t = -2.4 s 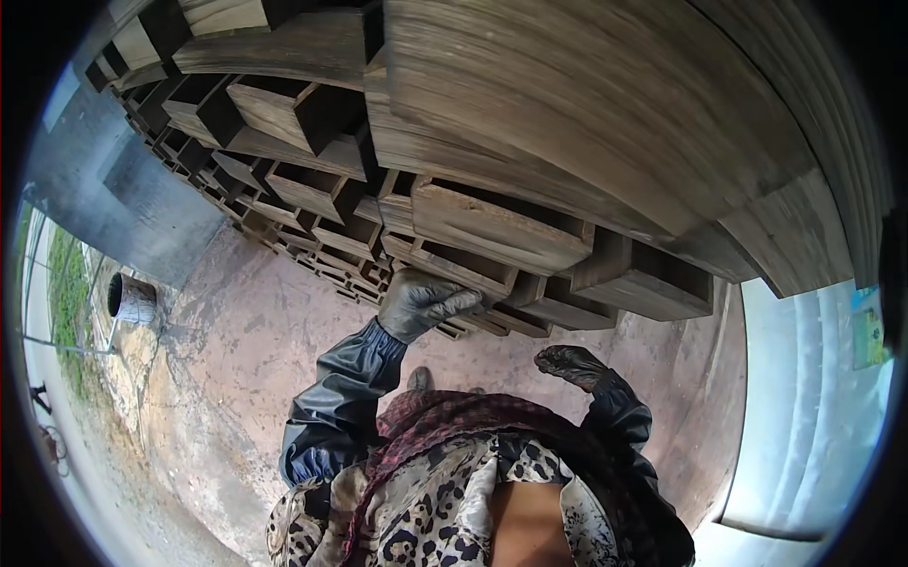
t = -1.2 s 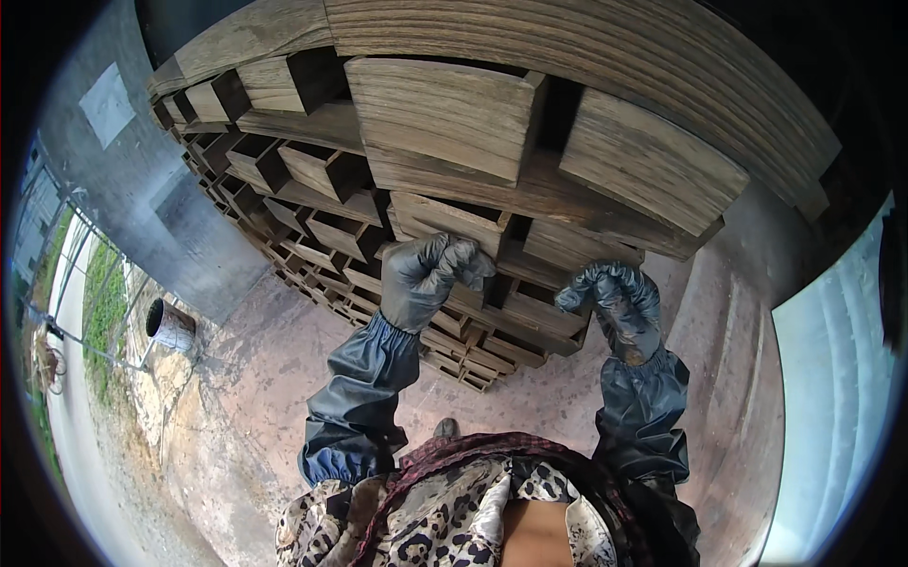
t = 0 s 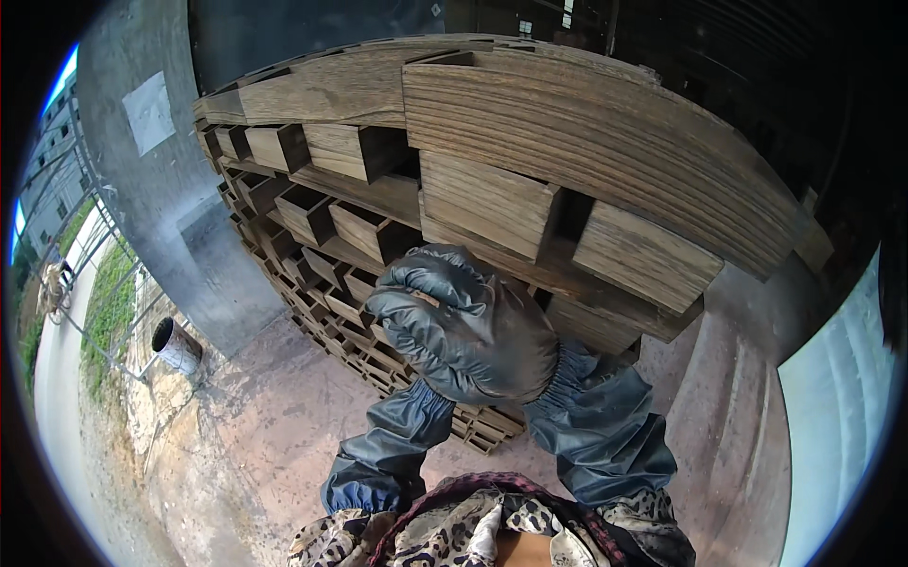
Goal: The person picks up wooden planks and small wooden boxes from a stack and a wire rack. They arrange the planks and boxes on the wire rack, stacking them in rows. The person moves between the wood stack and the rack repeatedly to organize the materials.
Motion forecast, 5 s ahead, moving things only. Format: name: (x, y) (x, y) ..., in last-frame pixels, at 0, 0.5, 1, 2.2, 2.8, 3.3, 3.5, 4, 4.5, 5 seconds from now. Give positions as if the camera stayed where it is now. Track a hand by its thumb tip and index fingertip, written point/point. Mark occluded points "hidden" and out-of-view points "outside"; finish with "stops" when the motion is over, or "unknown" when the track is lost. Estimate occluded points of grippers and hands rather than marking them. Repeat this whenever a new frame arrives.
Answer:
left hand: (498, 321)/(496, 318) (488, 324)/(488, 346) (482, 314)/(491, 330) (439, 359)/(436, 347) (424, 404)/(429, 383) (445, 414)/(447, 397) (499, 438)/(502, 423) (558, 438)/(559, 428) (635, 334)/(632, 329) (660, 302)/(653, 295)
right hand: (425, 314)/(404, 259) (578, 295)/(590, 255) (511, 469)/(512, 466) (561, 405)/(572, 407) (492, 428)/(489, 435) (525, 449)/(515, 453) (590, 446)/(581, 441) (649, 381)/(641, 385) (699, 430)/(695, 436) (725, 345)/(724, 351)

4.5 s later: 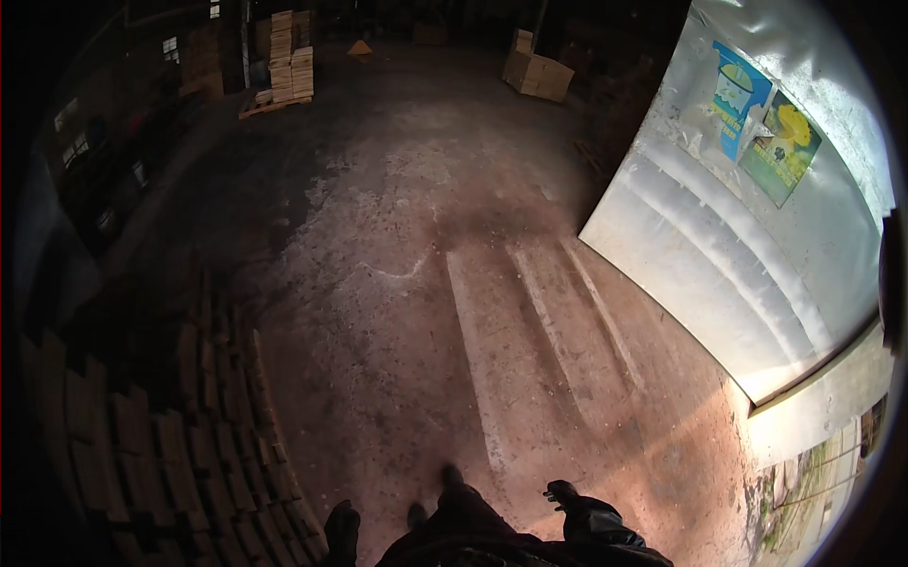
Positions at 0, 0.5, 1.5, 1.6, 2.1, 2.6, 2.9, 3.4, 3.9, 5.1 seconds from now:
left hand: (354, 515)/(347, 503) (371, 379)/(355, 369) (352, 180)/(342, 168) (343, 184)/(330, 175) (289, 180)/(271, 182) (298, 137)/(286, 135) (284, 135)/(271, 137) (273, 137)/(259, 144) (266, 113)/(256, 110) (236, 108)/(225, 113)
right hand: (547, 485)/(546, 489) (516, 342)/(521, 338) (448, 230)/(461, 239) (439, 203)/(452, 210) (368, 142)/(376, 141) (370, 142)/(380, 151) (359, 133)/(367, 136) (325, 124)/(329, 126) (321, 119)/(331, 123) (276, 98)/(280, 100)

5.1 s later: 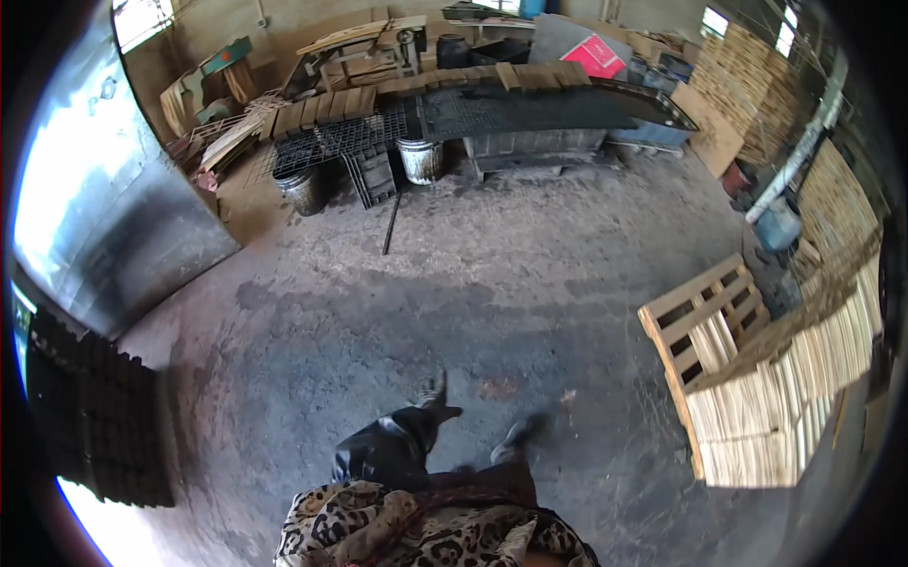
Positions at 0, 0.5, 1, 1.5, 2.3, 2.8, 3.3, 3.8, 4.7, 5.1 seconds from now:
rectangular wooden box: (539, 77) (539, 77) (539, 77) (539, 77) (539, 77) (539, 77) (539, 77) (539, 77) (539, 77) (520, 76)
left hand: (461, 413)/(440, 370) (472, 346)/(437, 318) (456, 269)/(421, 251) (532, 168)/(512, 148) (508, 139)/(483, 130) (531, 115)/(512, 107) (540, 105)/(519, 98) (531, 86)/(514, 81) (484, 73)/(476, 79) (480, 74)/(477, 80)
right hand: (558, 508)/(566, 510) (618, 372)/(624, 374) (591, 275)/(591, 275) (607, 275)/(613, 275) (591, 171)/(596, 179) (596, 142)/(598, 147) (607, 133)/(607, 137) (591, 104)/(590, 106) (573, 82)/(578, 83) (567, 83)/(571, 84)

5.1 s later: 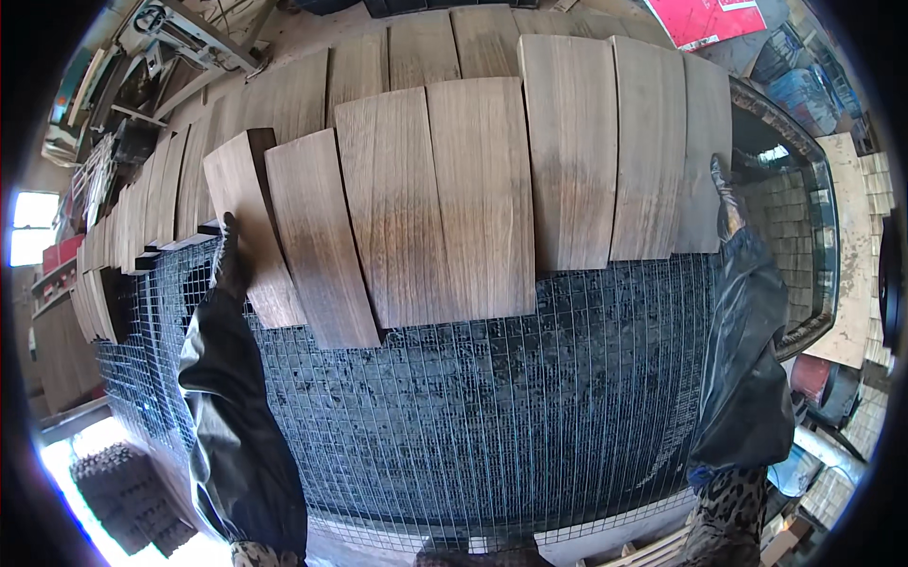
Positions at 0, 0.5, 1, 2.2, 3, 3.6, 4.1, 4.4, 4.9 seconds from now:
rectangular wooden box: (255, 231) (249, 236) (192, 291) (311, 435) (319, 463) (212, 543) (170, 544) (139, 505) (116, 466)
rectangular wooden box: (321, 238) (315, 247) (292, 309) (356, 428) (374, 452) (233, 538) (170, 532) (140, 494) (118, 458)
rectangular wooden box: (392, 208) (389, 215) (395, 272) (416, 422) (454, 417) (303, 516) (196, 514) (161, 481) (135, 451)
rectangular wooden box: (484, 198) (487, 206) (538, 262) (478, 407) (522, 409) (347, 519) (204, 505) (167, 472) (144, 446)
rectangular wooden box: (572, 153) (579, 159) (666, 237) (554, 419) (587, 410) (438, 507) (247, 486) (211, 458) (195, 435)
rectangular wooden box: (648, 150) (657, 156) (759, 241) (617, 411) (644, 409) (492, 525) (239, 492) (198, 464) (181, 447)
rectangular wooden box: (705, 156) (715, 162) (813, 241) (669, 394) (694, 381) (552, 517) (231, 485) (190, 460) (174, 447)
left hand: (222, 233)/(237, 228) (211, 236)/(238, 223) (185, 281)/(204, 266) (359, 478)/(349, 462) (376, 462)/(377, 457) (277, 538)/(275, 531) (204, 549)/(200, 544) (171, 510)/(169, 507) (146, 473)/(143, 467)
right hand: (665, 171)/(680, 162) (651, 164)/(664, 156) (697, 213)/(701, 199) (712, 411)/(701, 403) (675, 408)/(666, 398) (537, 531)/(552, 501) (289, 494)/(296, 465) (233, 468)/(241, 445) (221, 459)/(228, 439)

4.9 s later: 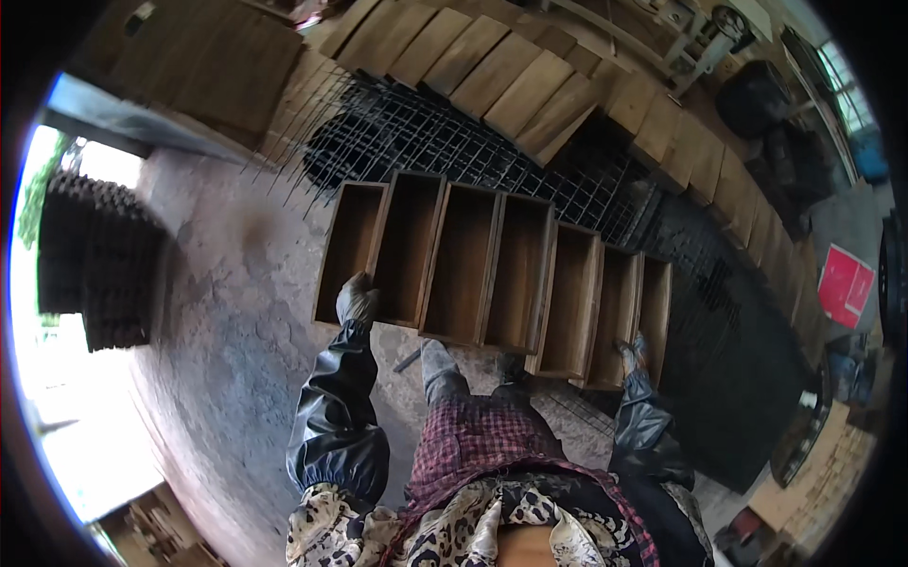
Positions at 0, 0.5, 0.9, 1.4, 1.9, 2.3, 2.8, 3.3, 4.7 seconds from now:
rectangular wooden box: (350, 252) (372, 206) (382, 204) stops
rectangular wooden box: (407, 249) (439, 218) (450, 217) (450, 217) (450, 217) (450, 217) (450, 217) (450, 217) (434, 212)
rectangular wooden box: (461, 264) (493, 246) (500, 247) (500, 247) (500, 247) (500, 247) (500, 247) (500, 247) (489, 244)
rectangular wooden box: (518, 275) (548, 271) (553, 272) (553, 272) (553, 272) (545, 270) (551, 289) (562, 299) (608, 248)
rectangular wooden box: (569, 302) (583, 300) (566, 302) (543, 292) (559, 292) (568, 300) (592, 317) hidden (650, 283)
rectangular wooden box: (614, 316) (629, 338) (612, 338) (628, 335) (630, 335) (622, 334) (653, 352) (596, 355) (575, 357)
rectangular wooden box: (654, 320) (675, 369) (670, 369) (705, 370) (709, 370) (691, 361) (713, 373) (696, 344) (639, 310)
left hand: (375, 292)/(366, 278) (385, 246)/(375, 225) (428, 284)/(433, 251) (526, 375)/(546, 354) (539, 368)/(560, 350) (537, 349)/(531, 301) (544, 350)/(540, 318) (559, 372)/(554, 338) (450, 277)/(424, 242)
right hand: (616, 344)/(637, 331) (621, 359)/(643, 354) (611, 364)/(626, 364) (636, 358)/(647, 360) (627, 372)/(641, 370) (621, 370)/(632, 371) (651, 387)/(663, 387) (635, 386)/(651, 369) (580, 406)/(594, 384)

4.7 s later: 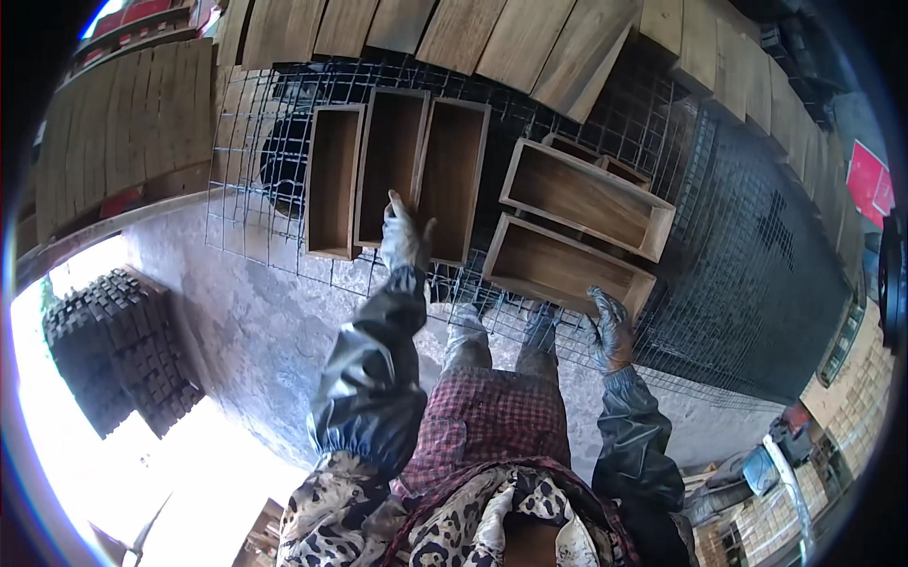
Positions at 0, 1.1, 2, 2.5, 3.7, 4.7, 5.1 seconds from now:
rectangular wooden box: (332, 180) (332, 180) (350, 183) (352, 183) (355, 180) (349, 180) (346, 245)
rectangular wooden box: (390, 167) (559, 225) (582, 247) stops
rectangular wooden box: (451, 180) (619, 256) (648, 277) stops
rectangular wooden box: (567, 268) (521, 251) stops
rectangular wooden box: (586, 58) (586, 58) (586, 58) (586, 58) (627, 71) (692, 102) (652, 201)
left hand: (426, 223)/(392, 198) (534, 279)/(530, 233) (377, 217)/(359, 206) (379, 226)/(374, 214) (379, 213)/(376, 211) (372, 212)/(369, 212) (367, 309)/(361, 292)
right hand: (589, 319)/(595, 292) (631, 287)/(629, 278) (705, 191)/(709, 168) (655, 80)/(655, 90) (614, 92)/(624, 101) (741, 208)/(746, 184) (671, 259)/(674, 248)

